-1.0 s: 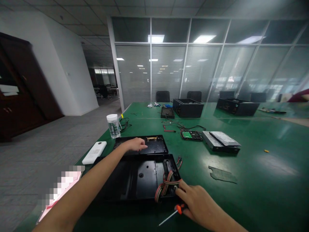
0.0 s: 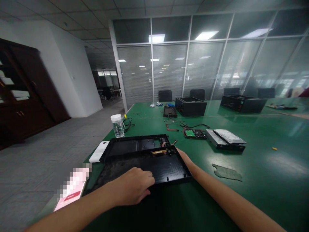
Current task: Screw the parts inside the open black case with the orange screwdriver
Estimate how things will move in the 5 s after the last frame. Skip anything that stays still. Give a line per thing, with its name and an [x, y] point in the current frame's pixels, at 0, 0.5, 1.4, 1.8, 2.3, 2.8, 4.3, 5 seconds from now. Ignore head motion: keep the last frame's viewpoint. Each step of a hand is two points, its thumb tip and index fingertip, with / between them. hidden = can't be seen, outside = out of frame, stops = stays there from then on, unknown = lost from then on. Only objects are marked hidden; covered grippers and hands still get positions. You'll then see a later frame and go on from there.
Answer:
orange and black screwdriver: [189, 168] [189, 151] [187, 153] [179, 164] [189, 153] [189, 152] [183, 155] [173, 150]
black case panel with ribbon cables: [141, 159] [138, 147] stops
black case panel with small gold circuit board: [142, 171] [143, 176] [141, 178] stops
left hand: [148, 194]/[150, 190] [157, 194]/[154, 185] [166, 163]/[167, 163] [166, 164]/[165, 165] [170, 160]/[175, 157] [171, 161]/[174, 163] [170, 163]/[172, 155] [170, 164]/[172, 158]

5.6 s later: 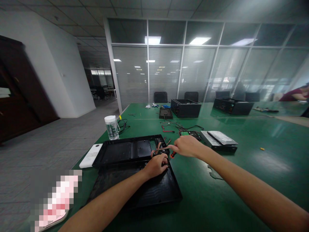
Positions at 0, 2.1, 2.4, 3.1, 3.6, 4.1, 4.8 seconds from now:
orange and black screwdriver: [172, 155] hidden [196, 153] [182, 158] [188, 155] [187, 147] [179, 154]
black case panel with ribbon cables: [133, 150] [137, 184] [135, 184] [131, 182] stops
black case panel with small gold circuit board: [136, 184] hidden [142, 148] stops
left hand: [167, 167]/[169, 162] [148, 210]/[150, 208] [146, 211]/[145, 204] [157, 158]/[157, 159] [166, 158]/[168, 159] [164, 161]/[166, 161] [164, 160]/[166, 160]

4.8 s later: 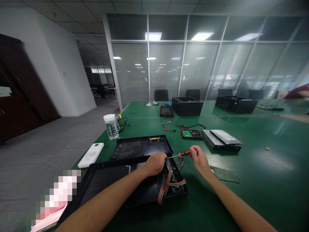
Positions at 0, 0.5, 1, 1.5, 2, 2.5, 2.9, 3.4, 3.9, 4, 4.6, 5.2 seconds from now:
orange and black screwdriver: [180, 155] [180, 156] [180, 156] [178, 156] [169, 152] [166, 151] [171, 152] [201, 138] [202, 149] [202, 148] [187, 181] [194, 200]
black case panel with ribbon cables: [130, 183] [130, 183] [130, 183] [130, 183] [130, 183] [130, 183] [130, 183] [130, 183] [130, 183] [130, 183] [129, 184] [140, 178]
black case panel with small gold circuit board: [141, 148] [141, 148] [141, 148] [141, 148] [141, 148] [141, 148] [141, 148] [141, 148] [141, 148] [141, 148] [141, 148] [142, 139]
left hand: [165, 162]/[166, 161] [165, 162]/[167, 161] [164, 162]/[167, 161] [164, 162]/[166, 161] [164, 162]/[165, 162] [164, 162]/[164, 162] [164, 162]/[165, 162] [164, 162]/[166, 163] [151, 172]/[147, 169] [155, 162]/[148, 163] [149, 153]/[146, 155] [151, 152]/[152, 150]
right hand: [191, 150]/[189, 151] [190, 152]/[189, 153] [189, 152]/[189, 153] [188, 152]/[187, 153] [167, 141]/[173, 141] [163, 142]/[170, 142] [172, 141]/[181, 148] [196, 146]/[197, 145] [196, 144]/[192, 153] [195, 144]/[192, 152] [179, 176]/[181, 179] [191, 191]/[191, 190]

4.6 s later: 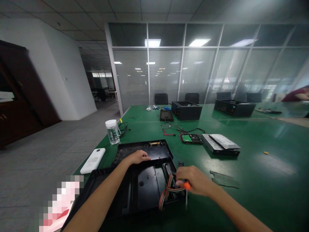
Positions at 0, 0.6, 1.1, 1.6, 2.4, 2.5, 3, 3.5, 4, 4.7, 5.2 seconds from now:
orange and black screwdriver: [187, 186] [194, 205] [179, 163] [187, 157] [191, 161] [189, 161] [190, 161] [186, 155] [190, 152] [184, 161] [180, 161]
black case panel with ribbon cables: [131, 189] [142, 184] [141, 154] stops
black case panel with small gold circuit board: [142, 153] [144, 145] [142, 190] [141, 185] stops
left hand: [151, 159]/[147, 161] [153, 159]/[153, 157] [152, 214]/[154, 212] [169, 179]/[168, 172] [171, 175]/[170, 177] [170, 175]/[170, 176] [172, 166]/[173, 168] [173, 168]/[173, 170] [171, 169]/[173, 164] [171, 169]/[173, 158] [171, 169]/[174, 159]
right hand: [179, 181]/[181, 184] [191, 196]/[190, 195] [180, 158]/[174, 152] [185, 157]/[185, 157] [184, 158]/[184, 163] [184, 159]/[184, 163] [184, 158]/[184, 163] [187, 158]/[188, 154] [197, 154]/[193, 150] [189, 156]/[190, 159] [182, 154]/[187, 158]

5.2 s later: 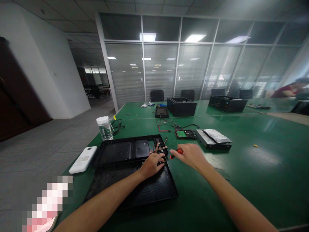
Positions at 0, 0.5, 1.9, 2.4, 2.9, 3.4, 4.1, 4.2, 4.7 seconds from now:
orange and black screwdriver: [172, 157] [165, 153] [184, 230] [170, 188] [180, 163] [186, 146] [172, 156] stops
black case panel with ribbon cables: [131, 151] [131, 151] [132, 150] [127, 145] [125, 184] [124, 188] stops
black case panel with small gold circuit board: [132, 184] [132, 184] [136, 191] [135, 172] [134, 147] [133, 151] stops
left hand: [163, 165]/[166, 156] [163, 166]/[165, 156] [141, 158]/[140, 154] [136, 161]/[136, 157] [130, 219]/[131, 213] [142, 191]/[135, 189] [144, 169]/[148, 168] [146, 168]/[148, 169] [143, 166]/[143, 169]
right hand: [173, 150]/[179, 153] [161, 146]/[167, 144] [188, 216]/[181, 213] [176, 185]/[172, 184] [177, 156]/[172, 145] [185, 151]/[184, 152] [170, 159]/[169, 162] stops

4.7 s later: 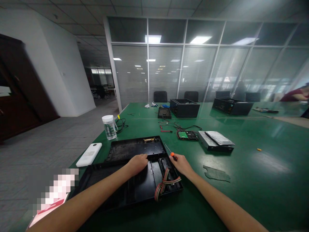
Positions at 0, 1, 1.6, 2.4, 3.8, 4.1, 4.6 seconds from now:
orange and black screwdriver: [172, 155] [176, 150] [179, 151] [169, 154] [171, 150] [193, 135] [181, 169]
left hand: [144, 162]/[144, 165] [160, 161]/[163, 160] [159, 161]/[160, 160] [159, 161]/[161, 161] [159, 161]/[160, 161] [159, 161]/[160, 162] [151, 169]/[147, 165]
right hand: [171, 157]/[171, 162] [174, 154]/[174, 156] [185, 147]/[185, 149] [172, 149]/[175, 152] [177, 141]/[180, 148] [191, 142]/[190, 141] [173, 169]/[176, 175]

